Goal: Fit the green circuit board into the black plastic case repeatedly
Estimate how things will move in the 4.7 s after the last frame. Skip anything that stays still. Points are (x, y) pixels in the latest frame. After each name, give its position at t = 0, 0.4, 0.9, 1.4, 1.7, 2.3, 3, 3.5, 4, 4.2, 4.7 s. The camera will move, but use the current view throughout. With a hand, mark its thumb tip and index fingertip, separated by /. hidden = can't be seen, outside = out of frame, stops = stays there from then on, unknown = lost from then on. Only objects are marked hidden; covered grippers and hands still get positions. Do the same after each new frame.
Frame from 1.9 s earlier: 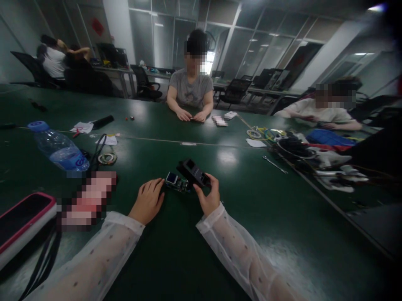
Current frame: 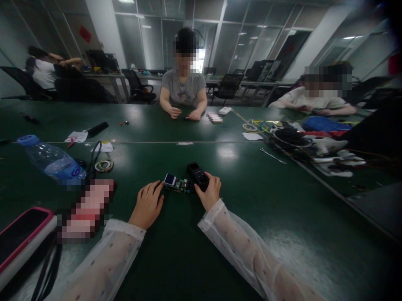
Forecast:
black plastic case: (199, 176) (197, 176) (190, 175) (181, 181) (179, 183) (181, 185) (181, 184) (181, 184) (187, 178) (198, 171) (200, 175)
right hand: (198, 183)/(205, 173) (198, 183)/(205, 174) (194, 186)/(202, 171) (188, 189)/(191, 173) (187, 191)/(187, 175) (184, 193)/(191, 175) (185, 194)/(188, 178) (185, 193)/(188, 178) (191, 187)/(198, 174) (199, 181)/(209, 172) (201, 182)/(209, 174)

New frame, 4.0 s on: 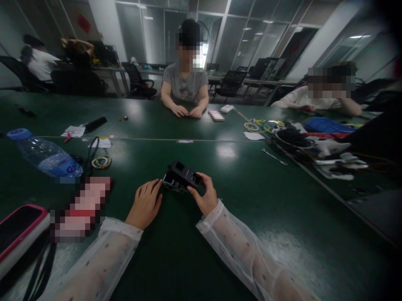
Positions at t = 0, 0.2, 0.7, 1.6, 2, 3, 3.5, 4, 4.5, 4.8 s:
black plastic case: (187, 177) (198, 171) (200, 174) (199, 175) (199, 175) (183, 176) (178, 184) (178, 182) (180, 184) (187, 175)
right hand: (190, 187)/(198, 174) (199, 181)/(209, 172) (200, 182)/(210, 173) (201, 182)/(209, 172) (199, 183)/(209, 172) (190, 187)/(194, 172) (182, 193)/(186, 176) (183, 192)/(191, 174) (183, 193)/(187, 178) (191, 186)/(199, 173)

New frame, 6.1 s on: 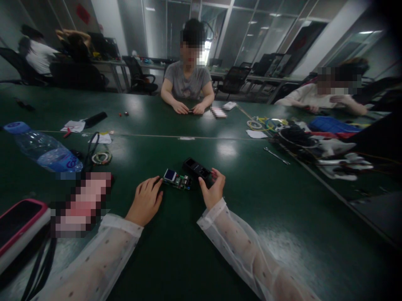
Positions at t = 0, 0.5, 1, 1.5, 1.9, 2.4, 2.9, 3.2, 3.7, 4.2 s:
black plastic case: (200, 171) (199, 171) (199, 171) (198, 171) (198, 171) (197, 170) (196, 170) (196, 172) (196, 170) (185, 173)
right hand: (202, 178)/(213, 169) (203, 178)/(211, 169) (202, 178)/(211, 169) (201, 179)/(210, 169) (200, 179)/(209, 170) (200, 180)/(208, 169) (199, 181)/(207, 169) (198, 181)/(206, 169) (199, 180)/(206, 170) (193, 184)/(200, 169)

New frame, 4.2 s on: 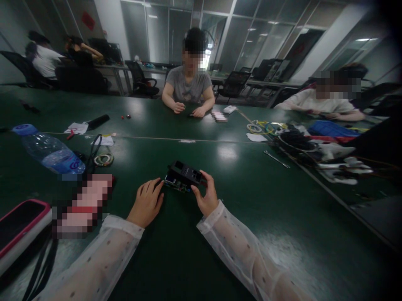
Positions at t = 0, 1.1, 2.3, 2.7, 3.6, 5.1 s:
black plastic case: (186, 175) (181, 182) (183, 181) (198, 170) (197, 174) (195, 172)
right hand: (193, 186)/(201, 171) (186, 191)/(192, 173) (187, 190)/(192, 175) (199, 181)/(211, 171) (198, 182)/(207, 174) (197, 185)/(195, 176)

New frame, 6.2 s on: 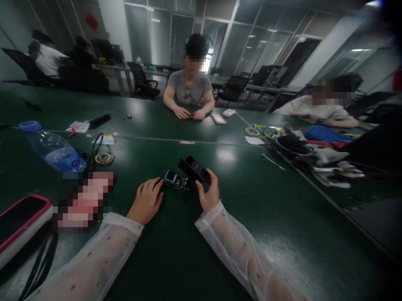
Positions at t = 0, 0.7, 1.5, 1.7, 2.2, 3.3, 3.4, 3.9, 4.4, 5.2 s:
black plastic case: (195, 171) (180, 180) (182, 181) (193, 170) (195, 175) (195, 176) (195, 176) (195, 176) (186, 175) (181, 183)
right hand: (198, 182)/(207, 170) (187, 189)/(191, 174) (187, 190)/(192, 175) (196, 183)/(206, 171) (197, 183)/(205, 173) (195, 185)/(203, 175) (195, 185)/(203, 175) (194, 185)/(203, 175) (190, 186)/(199, 172) (184, 192)/(191, 174)

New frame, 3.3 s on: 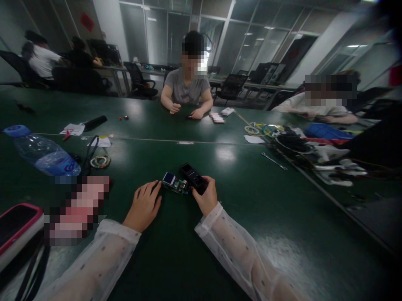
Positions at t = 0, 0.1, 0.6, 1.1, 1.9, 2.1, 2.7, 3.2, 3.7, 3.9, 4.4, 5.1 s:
black plastic case: (193, 178) (194, 178) (193, 178) (184, 178) (179, 186) (178, 186) (194, 173) (192, 178) (195, 177) (195, 178) (194, 178) (177, 185)
right hand: (194, 188)/(202, 177) (193, 188)/(202, 177) (193, 188)/(202, 177) (189, 190)/(197, 175) (182, 195)/(190, 177) (181, 197)/(187, 179) (196, 185)/(205, 173) (193, 187)/(200, 176) (194, 186)/(204, 177) (193, 186)/(203, 177) (194, 185)/(203, 175) (182, 195)/(186, 180)

